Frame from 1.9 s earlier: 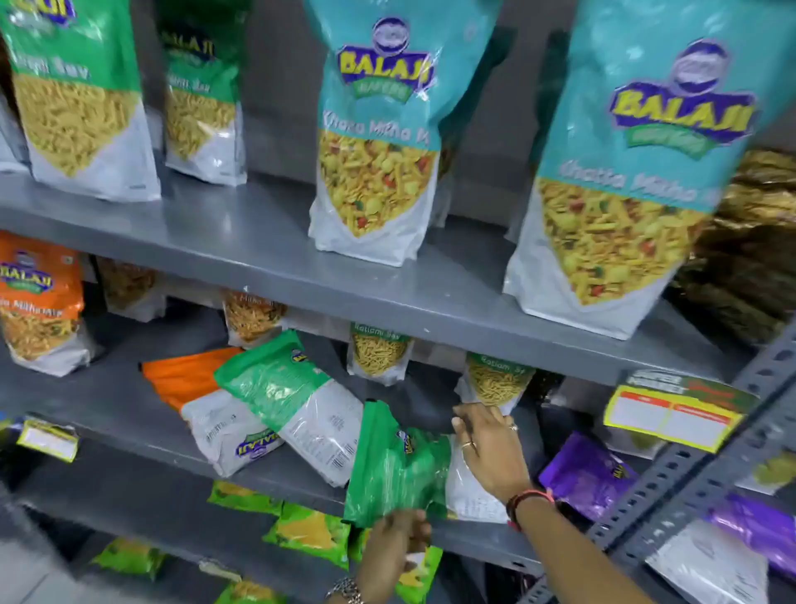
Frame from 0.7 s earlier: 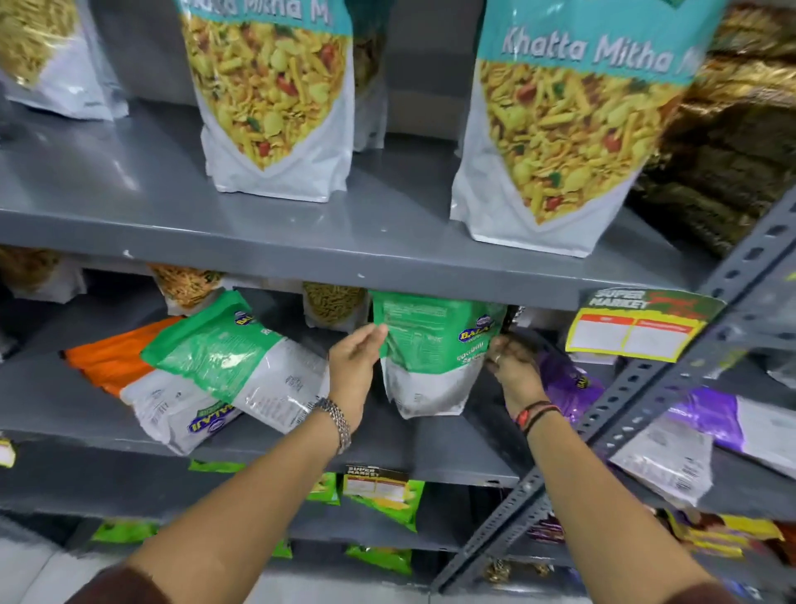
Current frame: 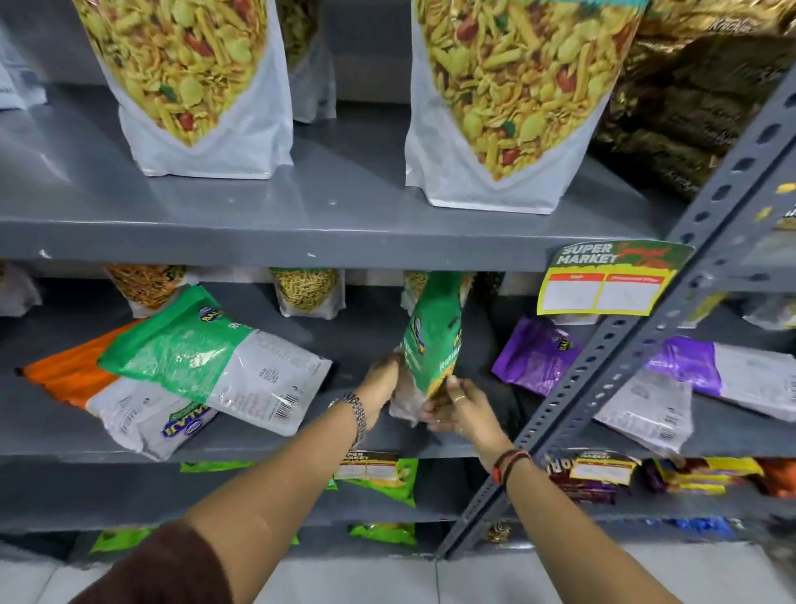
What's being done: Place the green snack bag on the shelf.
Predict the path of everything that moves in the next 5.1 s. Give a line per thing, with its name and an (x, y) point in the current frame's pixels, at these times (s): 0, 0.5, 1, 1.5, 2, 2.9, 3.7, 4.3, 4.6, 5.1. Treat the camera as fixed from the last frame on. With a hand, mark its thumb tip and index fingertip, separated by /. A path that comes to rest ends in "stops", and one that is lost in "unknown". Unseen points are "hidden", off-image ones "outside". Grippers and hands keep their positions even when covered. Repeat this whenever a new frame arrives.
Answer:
green Balaji snack bag: (430, 345) (435, 343) (444, 330) (466, 343) stops
green Balaji snack bag: (221, 359) (221, 359) (221, 359) (221, 359) (226, 364) (301, 334) (318, 347) (311, 336) (321, 330) (326, 331)
left hand: (400, 348)/(408, 358) (398, 385)/(397, 390) (379, 340)/(397, 356) (304, 450)/(317, 450) (220, 378)/(239, 389) (263, 339)/(277, 347) (279, 373)/(287, 375) (279, 376)/(302, 374) (276, 346)/(302, 353) (195, 469)/(203, 457)
right hand: (445, 378)/(438, 390) (494, 320)/(475, 337) (511, 356)/(485, 354) (416, 404)/(398, 399) (284, 326)/(290, 332) (363, 355)/(352, 357) (369, 369)/(361, 380) (372, 335)/(352, 342) (373, 362)/(373, 357) (272, 402)/(259, 400)

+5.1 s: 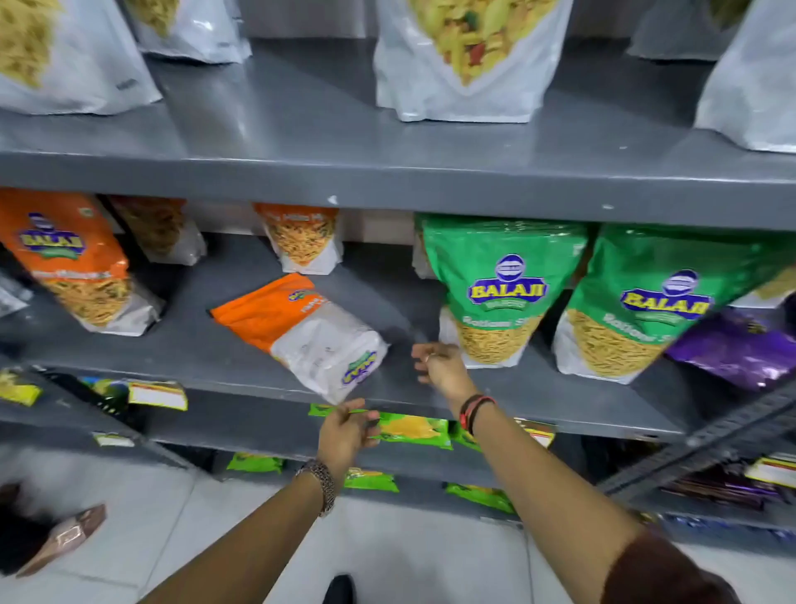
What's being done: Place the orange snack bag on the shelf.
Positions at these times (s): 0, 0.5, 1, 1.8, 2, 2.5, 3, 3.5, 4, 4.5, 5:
orange Balaji snack bag: (302, 334) (300, 335) (257, 292) (292, 300) (286, 298) (272, 291) (292, 282) stops
orange Balaji snack bag: (72, 262) (72, 262) (72, 262) (72, 262) (72, 262) (72, 262) (72, 262) (72, 262) (68, 260) (63, 261) (51, 259)
left hand: (362, 416)/(367, 406) (264, 334)/(279, 354) (213, 274)/(220, 279) (259, 296)/(278, 310) (271, 290)/(288, 307) (251, 338)/(258, 330) (239, 289)/(279, 285) (135, 330)/(143, 324) (77, 310)/(75, 279) (77, 313)/(79, 289) (87, 347)/(80, 340)
right hand: (427, 361)/(411, 359) (344, 301)/(352, 304) (340, 292)/(318, 283) (319, 324)/(301, 339) (298, 326)/(283, 348) (315, 257)/(287, 276) (340, 298)/(342, 305) (262, 358)/(258, 349) (87, 308)/(141, 284) (99, 306)/(134, 289) (209, 347)/(215, 338)

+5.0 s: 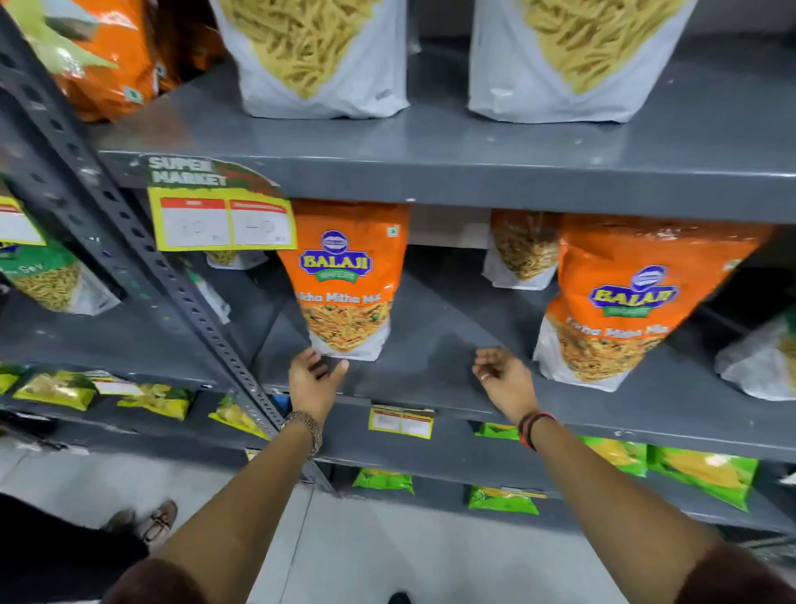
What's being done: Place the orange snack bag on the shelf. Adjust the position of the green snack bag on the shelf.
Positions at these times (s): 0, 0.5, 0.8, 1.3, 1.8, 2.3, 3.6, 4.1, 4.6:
green Balaji snack bag: (765, 359) (765, 359) (765, 359) (765, 359) (765, 359) (765, 359) outside outside outside
orange Balaji snack bag: (626, 300) (626, 300) (611, 301) (561, 297) (558, 298) (541, 295) stops
left hand: (342, 369)/(323, 360) (553, 365)/(522, 341) (572, 372)/(543, 336) (512, 362)/(499, 330) (508, 363)/(499, 331) (529, 407)/(523, 385) (726, 383)/(715, 355) (713, 393)/(684, 349) (760, 434)/(748, 412)
right hand: (476, 372)/(474, 361) (664, 368)/(674, 354) (632, 346)/(626, 329) (591, 338)/(583, 333) (591, 337)/(582, 329) (772, 414)/(763, 405) outside/(794, 361) outside/(789, 365) outside

